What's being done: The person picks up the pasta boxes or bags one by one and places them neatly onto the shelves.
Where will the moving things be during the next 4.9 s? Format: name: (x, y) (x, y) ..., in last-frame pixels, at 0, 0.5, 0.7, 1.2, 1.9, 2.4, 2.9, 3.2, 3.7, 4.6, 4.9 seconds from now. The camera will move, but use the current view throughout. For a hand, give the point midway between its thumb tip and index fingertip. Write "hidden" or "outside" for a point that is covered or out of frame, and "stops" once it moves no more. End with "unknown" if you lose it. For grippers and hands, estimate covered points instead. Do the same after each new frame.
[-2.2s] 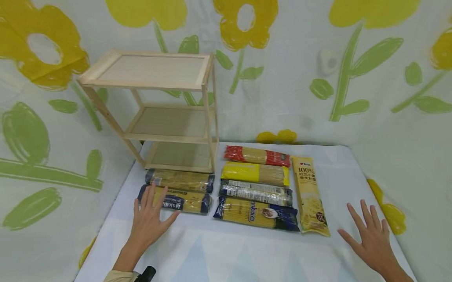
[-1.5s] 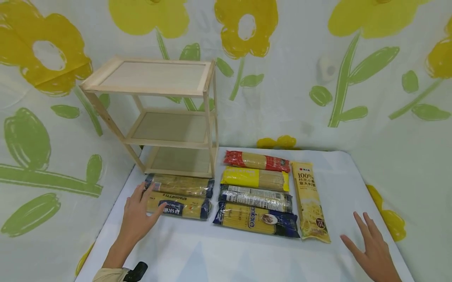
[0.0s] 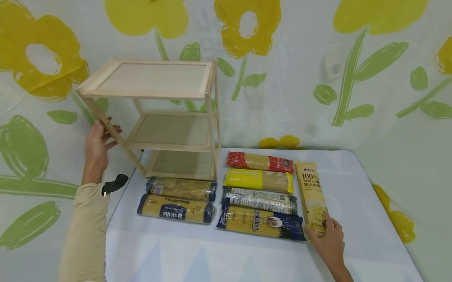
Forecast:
cream-yellow pasta bag labeled 100%: (312, 198) (313, 197) (313, 197) (314, 195) (321, 199) (327, 187) (323, 169) (317, 161) (302, 139) (265, 88) (244, 77)
left hand: (102, 119) (106, 120) (106, 120) (108, 123) (111, 133) (111, 132) (114, 134) (110, 136) (111, 137) stops
right hand: (316, 220) (316, 220) (315, 220) (320, 216) (337, 220) (345, 209) (343, 191) (340, 183) (329, 158) (295, 105) (273, 91)

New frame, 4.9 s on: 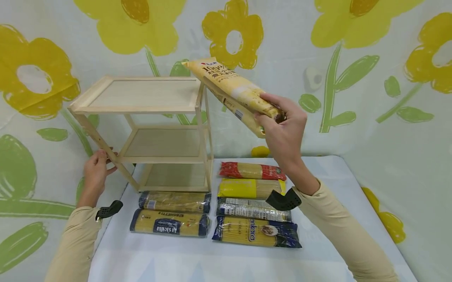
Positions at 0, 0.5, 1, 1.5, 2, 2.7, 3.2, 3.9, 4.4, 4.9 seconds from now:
cream-yellow pasta bag labeled 100%: (230, 90) (198, 81) (183, 85) (180, 94) stops
right hand: (258, 102) (220, 83) (187, 98) (170, 117) (169, 119) (165, 110) (177, 113) (206, 129) (233, 142) (253, 153)

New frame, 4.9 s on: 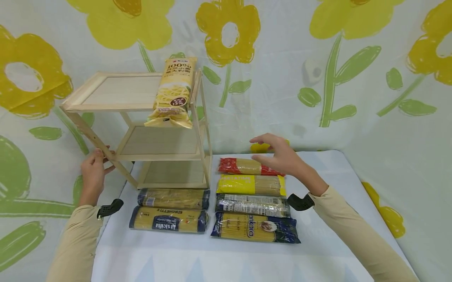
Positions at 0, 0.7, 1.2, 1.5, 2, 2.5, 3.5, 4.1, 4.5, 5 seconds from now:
red-ended spaghetti bag: (250, 167) (250, 167) (250, 167) (251, 165) (250, 165) (251, 165) (250, 161) (248, 163) (253, 163) (238, 163)
right hand: (250, 150) (265, 154) (270, 159) (270, 162) (267, 169) (267, 169) (264, 165) (265, 171) (274, 171) (280, 162)

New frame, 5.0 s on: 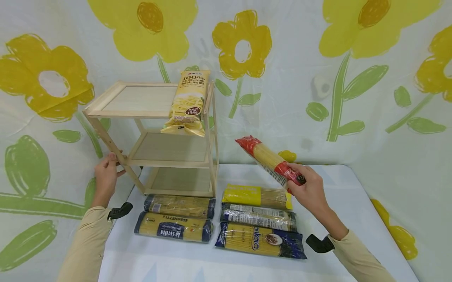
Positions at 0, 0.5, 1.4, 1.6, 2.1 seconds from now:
red-ended spaghetti bag: (269, 160) (273, 149) (258, 107) (249, 100) (212, 72)
right hand: (288, 173) (295, 161) (285, 116) (276, 108) (239, 75)

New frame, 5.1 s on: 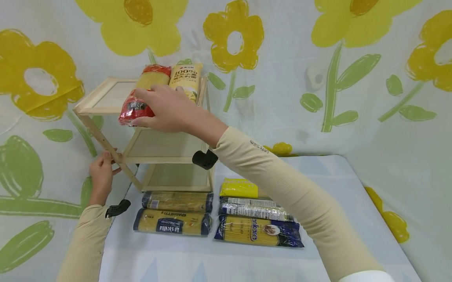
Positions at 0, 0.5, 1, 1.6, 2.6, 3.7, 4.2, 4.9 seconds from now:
bright yellow and clear spaghetti bag: (244, 189) (244, 189) (244, 189) (244, 189) (244, 189) (254, 187) stops
right hand: (131, 110) (168, 107) (214, 135) (244, 154) (266, 177) (274, 191) stops

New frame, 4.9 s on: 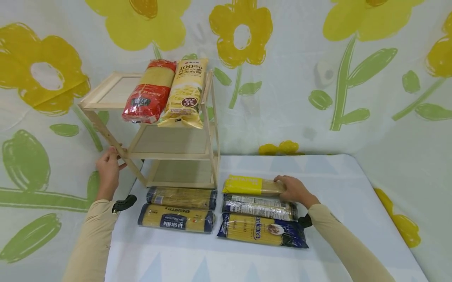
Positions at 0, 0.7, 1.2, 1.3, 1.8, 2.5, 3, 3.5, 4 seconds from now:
bright yellow and clear spaghetti bag: (258, 186) (255, 189) (256, 192) (257, 191) (260, 181) (264, 127) (240, 90) (188, 62) (135, 46)
right hand: (277, 189) (273, 193) (274, 195) (275, 195) (281, 190) (292, 142) (275, 107) (227, 70) (168, 46)

